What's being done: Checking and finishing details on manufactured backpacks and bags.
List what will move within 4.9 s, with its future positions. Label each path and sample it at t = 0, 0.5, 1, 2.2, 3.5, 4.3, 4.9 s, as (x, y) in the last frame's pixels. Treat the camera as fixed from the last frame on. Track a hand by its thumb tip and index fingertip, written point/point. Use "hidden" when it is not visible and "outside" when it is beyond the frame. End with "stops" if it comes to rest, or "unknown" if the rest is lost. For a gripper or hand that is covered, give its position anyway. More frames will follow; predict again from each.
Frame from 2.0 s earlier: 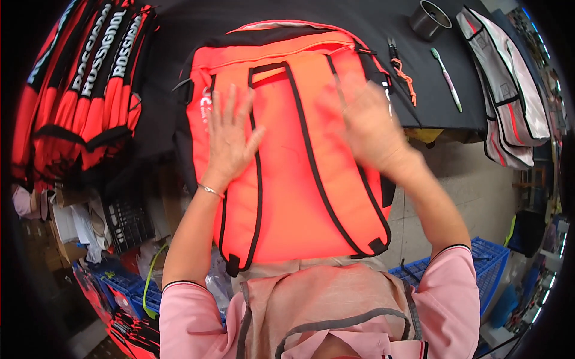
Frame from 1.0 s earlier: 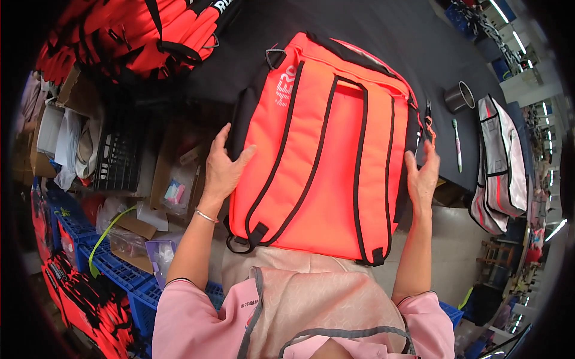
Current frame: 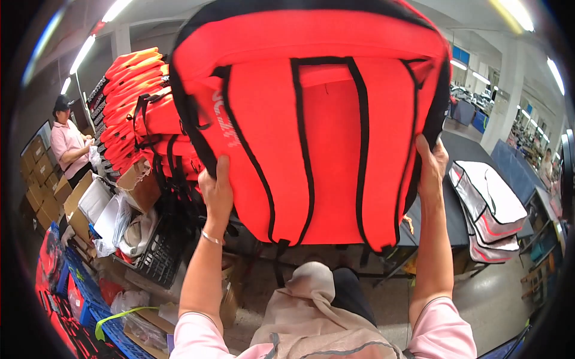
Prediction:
neon red backpack with black trim: (319, 126) (336, 158) (336, 190) (319, 236) (179, 87) (196, 101) (196, 82)
left hand: (228, 152)/(233, 166) (233, 158)/(231, 146) (260, 172)/(261, 187) (259, 274)/(247, 261) (131, 81)/(118, 91) (165, 119)/(162, 116) (194, 237)/(198, 232)
right hand: (414, 133)/(411, 128) (403, 152)/(409, 138) (410, 149)/(412, 147) (377, 254)/(381, 251) (246, 55)/(243, 54) (218, 109)/(220, 108) (483, 205)/(491, 197)

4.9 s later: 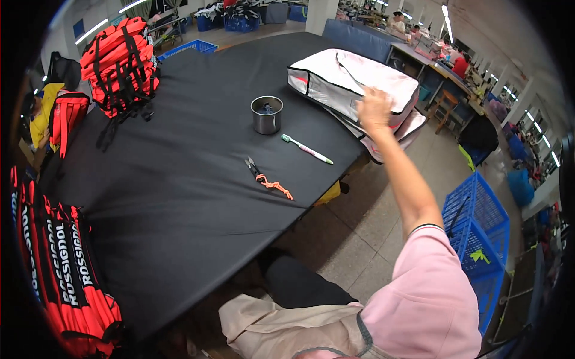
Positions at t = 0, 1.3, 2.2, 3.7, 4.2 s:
pale pink inside-out bag with black piping: (352, 83) (378, 24) (170, 241) (205, 266) (200, 264)
green and white toothbrush: (308, 150) (308, 150) (308, 150) hidden (289, 103)
left hand: outside/(144, 354) (201, 347)/(193, 337) (196, 290)/(159, 279) (209, 349)/(199, 342) (202, 341)/(212, 339)
right hand: (355, 105)/(363, 92) outside (246, 236)/(242, 232) (276, 107)/(275, 106) (299, 99)/(298, 99)

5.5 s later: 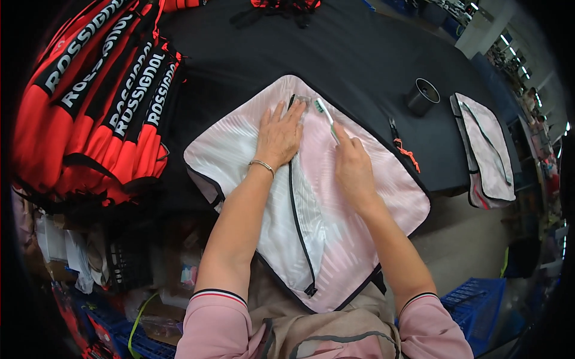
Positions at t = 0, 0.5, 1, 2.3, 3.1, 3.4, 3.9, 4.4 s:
pale pink inside-out bag with black piping: (307, 193) (306, 192) (309, 192) (303, 199) (307, 206) (305, 208) (310, 209) (306, 216)
green and white toothbrush: (330, 122) (325, 121) (324, 116) (318, 197) (330, 266) (330, 254) (329, 279) (323, 270)
left hand: (300, 125)/(302, 103) (301, 126)/(304, 103) (303, 125)/(306, 104) (278, 164)/(274, 132) (300, 206)/(283, 166) (288, 228)/(285, 183) (309, 240)/(281, 187) (296, 225)/(287, 189)
right hand: (340, 150)/(338, 125) (331, 154)/(331, 128) (324, 140)/(330, 121) (341, 226)/(328, 199) (342, 295)/(337, 268) (340, 284)/(336, 256) (333, 296)/(326, 269) (331, 296)/(325, 269)

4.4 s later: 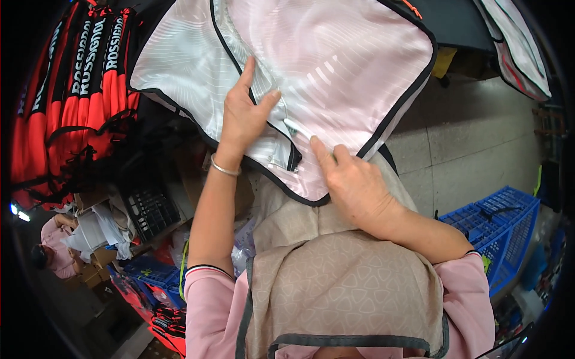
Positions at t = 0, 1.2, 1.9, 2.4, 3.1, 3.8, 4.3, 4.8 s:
pale pink inside-out bag with black piping: (283, 79) (285, 80) (285, 73) (276, 66) outside (220, 36) (271, 49) (264, 50)
green and white toothbrush: (307, 136) (301, 166) (290, 156) (425, 8) hidden hidden (425, 7) outside
left hand: (274, 92)/(250, 55) (283, 76)/(272, 54) (266, 116)/(258, 79) (226, 131)/(203, 118) (295, 37)/(299, 39) (181, 151)/(203, 124) (324, 210)/(328, 189) (175, 103)/(174, 116)
right hand: (335, 178)/(320, 140) (326, 203)/(309, 165) (325, 193)/(308, 153) (415, 39)/(434, 22) unknown

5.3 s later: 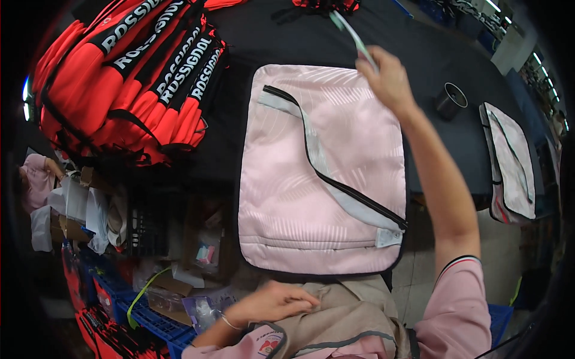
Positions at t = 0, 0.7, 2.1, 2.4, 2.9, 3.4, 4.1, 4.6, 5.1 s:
pale pink inside-out bag with black piping: (322, 171) (318, 176) (311, 167) (313, 166) (311, 170) (308, 172) (313, 182) (313, 189) (317, 182)
green and white toothbrush: (358, 43) (350, 122) (264, 128) (292, 132) (312, 152) (332, 196) (356, 228) (379, 230) (403, 230)
left hand: (307, 304)/(315, 301) (273, 134)/(273, 149) (254, 146)/(254, 148) (255, 146)/(252, 152) (248, 144)/(246, 149) (243, 142)/(241, 152) (310, 203)/(309, 172) (323, 234)/(327, 189) (324, 231)/(326, 186)
right hand: (359, 62)/(361, 54) (350, 140)/(349, 138) (284, 133)/(277, 128) (313, 140)/(304, 131) (334, 174)/(330, 161) (351, 221)/(349, 210) (380, 247)/(372, 233) (399, 241)/(401, 237) (419, 244)/(416, 235)

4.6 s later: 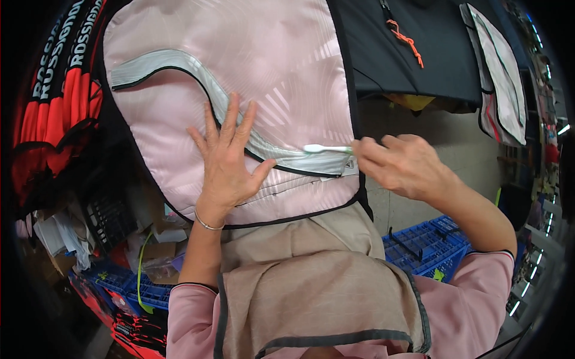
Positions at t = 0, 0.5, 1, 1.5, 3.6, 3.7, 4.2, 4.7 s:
pale pink inside-out bag with black piping: (238, 108) (240, 98) (232, 78) (227, 82) (235, 113) (226, 113) (172, 118) (97, 136)
green and white toothbrush: (341, 149) (377, 147) (422, 25) stops
black thread snips with orange cord: (389, 18) (389, 18) (389, 18) (382, 14) (378, 188) (268, 223) (178, 158) (166, 255)
left hand: (269, 162)/(256, 104) (268, 158)/(253, 100) (229, 170)/(217, 137) (205, 170)/(204, 151) (233, 204)/(235, 190) (224, 202)/(226, 189) (246, 209)/(218, 183) (212, 172)/(203, 129)
right hand: (373, 162)/(375, 157) (400, 164)/(395, 152) (428, 43)/(426, 32) (367, 25)/(364, 17) (392, 171)/(378, 154) (275, 209)/(261, 197) (202, 175)/(205, 157) (221, 167)/(192, 118)

